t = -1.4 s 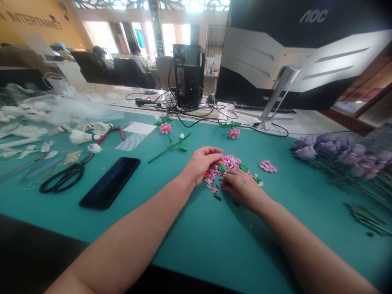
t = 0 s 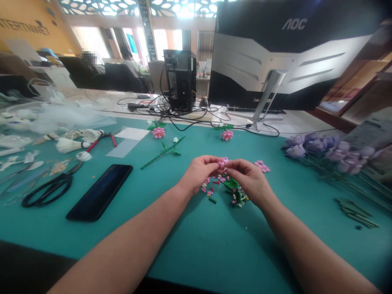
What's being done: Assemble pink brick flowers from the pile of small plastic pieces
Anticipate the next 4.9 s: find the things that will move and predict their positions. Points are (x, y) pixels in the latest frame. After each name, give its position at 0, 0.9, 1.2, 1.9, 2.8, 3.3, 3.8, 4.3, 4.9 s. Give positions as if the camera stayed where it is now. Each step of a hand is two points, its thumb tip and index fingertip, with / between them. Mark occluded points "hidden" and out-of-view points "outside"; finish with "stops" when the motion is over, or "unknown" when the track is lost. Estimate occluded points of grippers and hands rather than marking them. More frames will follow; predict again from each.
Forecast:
small pink brick petal piece: (221, 165) (224, 168) (225, 167) (224, 167) (224, 171) (224, 170) (225, 167) (228, 165) (230, 164)
left hand: (221, 165)/(223, 162) (227, 169)/(227, 167) (226, 169)/(227, 168) (226, 168)/(225, 168) (225, 173)/(225, 174) (223, 173)/(224, 172) (227, 170)/(226, 170) (229, 166)/(230, 165) (230, 166)/(230, 165)
right hand: (226, 170)/(225, 167) (225, 168)/(230, 168) (226, 168)/(230, 167) (226, 168)/(227, 167) (227, 173)/(225, 172) (226, 171)/(224, 171) (227, 170)/(227, 169) (232, 167)/(231, 163) (234, 167)/(229, 168)

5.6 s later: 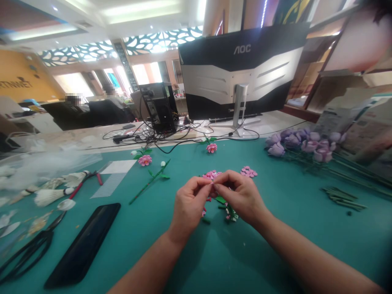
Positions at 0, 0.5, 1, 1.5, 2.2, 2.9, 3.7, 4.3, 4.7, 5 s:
small pink brick petal piece: (213, 183) (212, 182) (213, 182) (213, 182) (210, 181) (212, 185) (212, 182) (203, 178) (198, 174) (198, 175)
left hand: (213, 186)/(212, 185) (214, 183)/(211, 182) (213, 185)/(211, 184) (212, 182)/(211, 181) (208, 180)/(207, 179) (212, 187)/(212, 185) (211, 182)/(209, 181) (204, 179)/(204, 176) (199, 176)/(199, 174) (200, 176)/(200, 174)
right hand: (214, 186)/(215, 187) (216, 185)/(215, 181) (217, 187)/(216, 179) (216, 183)/(216, 180) (216, 184)/(215, 182) (217, 187)/(216, 190) (216, 182)/(213, 185) (224, 183)/(219, 184) (216, 195)/(210, 196) (213, 198)/(206, 197)

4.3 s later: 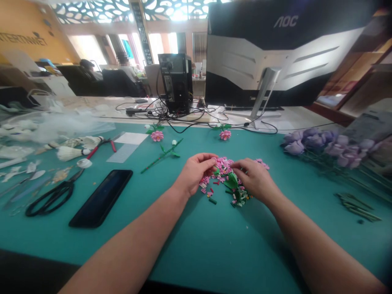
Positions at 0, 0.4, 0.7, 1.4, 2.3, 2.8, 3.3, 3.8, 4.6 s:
small pink brick petal piece: (217, 159) (212, 155) (212, 156) (213, 157) (218, 161) (223, 164) stops
left hand: (218, 160)/(217, 158) (213, 157)/(213, 156) (214, 157)/(213, 156) (214, 158)/(214, 156) (218, 163)/(219, 159) (223, 165)/(222, 164) (226, 168)/(225, 165) (227, 167)/(228, 165) (229, 166)/(226, 165)
right hand: (236, 169)/(230, 169) (225, 179)/(219, 179) (221, 181)/(213, 179) (218, 189)/(218, 190) (230, 166)/(227, 165) (226, 168)/(228, 167) stops

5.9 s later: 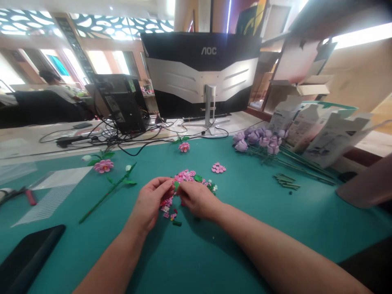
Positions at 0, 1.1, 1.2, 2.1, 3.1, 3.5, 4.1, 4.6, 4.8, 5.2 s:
small pink brick petal piece: (173, 180) (166, 179) (165, 180) (167, 181) (179, 186) (178, 185) (180, 185) stops
left hand: (175, 180)/(173, 181) (167, 180)/(166, 180) (166, 180)/(166, 180) (168, 180)/(168, 182) (179, 186)/(179, 186) (178, 185)/(178, 185) (179, 186)/(179, 185) (180, 186)/(180, 186) stops
right hand: (183, 195)/(180, 196) (195, 186)/(192, 188) (195, 186)/(192, 189) (173, 217)/(176, 221) (183, 189)/(182, 191) (178, 188)/(181, 186) (180, 187)/(182, 187) (182, 187)/(184, 187) stops

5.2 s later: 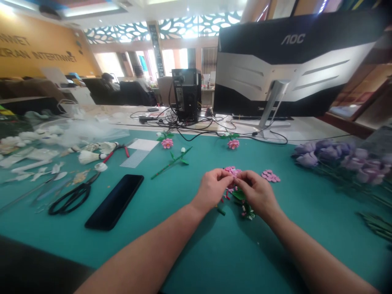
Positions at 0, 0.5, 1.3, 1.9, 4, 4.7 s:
small pink brick petal piece: (235, 178) (232, 178) (230, 174) (224, 168) (219, 166) (217, 166)
left hand: (235, 178)/(234, 179) (234, 176)/(231, 179) (231, 171)/(233, 179) (226, 166)/(224, 172) (220, 163)/(219, 167) (218, 163)/(217, 165)
right hand: (234, 179)/(235, 181) (232, 183)/(231, 181) (233, 179)/(234, 184) (244, 172)/(243, 176) (222, 205)/(211, 206) (215, 196)/(216, 200)

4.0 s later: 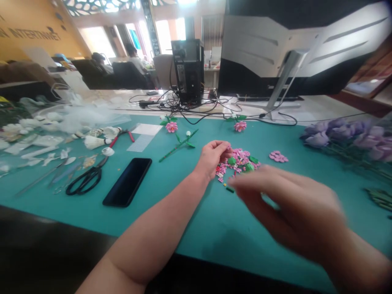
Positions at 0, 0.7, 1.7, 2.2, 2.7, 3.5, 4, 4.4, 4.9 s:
pile of small pink and green brick pieces: (237, 165) (237, 165) (237, 165) (237, 165) (237, 165) (237, 165) (247, 169) (241, 168) (233, 172)
small pink brick petal piece: (229, 145) (227, 146) (235, 152) (246, 157) (303, 162) (299, 170) stops
left hand: (230, 143)/(228, 147) (228, 142)/(226, 145) (236, 152)/(235, 152) (246, 155)/(243, 159) (235, 146)/(233, 153) (232, 144)/(231, 151) (240, 167)/(237, 159) (238, 164)/(233, 155) (231, 198)/(226, 159)
right hand: (237, 179)/(225, 181) (224, 175)/(224, 180) (241, 174)/(239, 178) (247, 157)/(248, 164) (302, 162)/(307, 168) (287, 150)/(285, 154) (263, 159)/(260, 151) (238, 190)/(247, 155) (230, 159)/(234, 147)

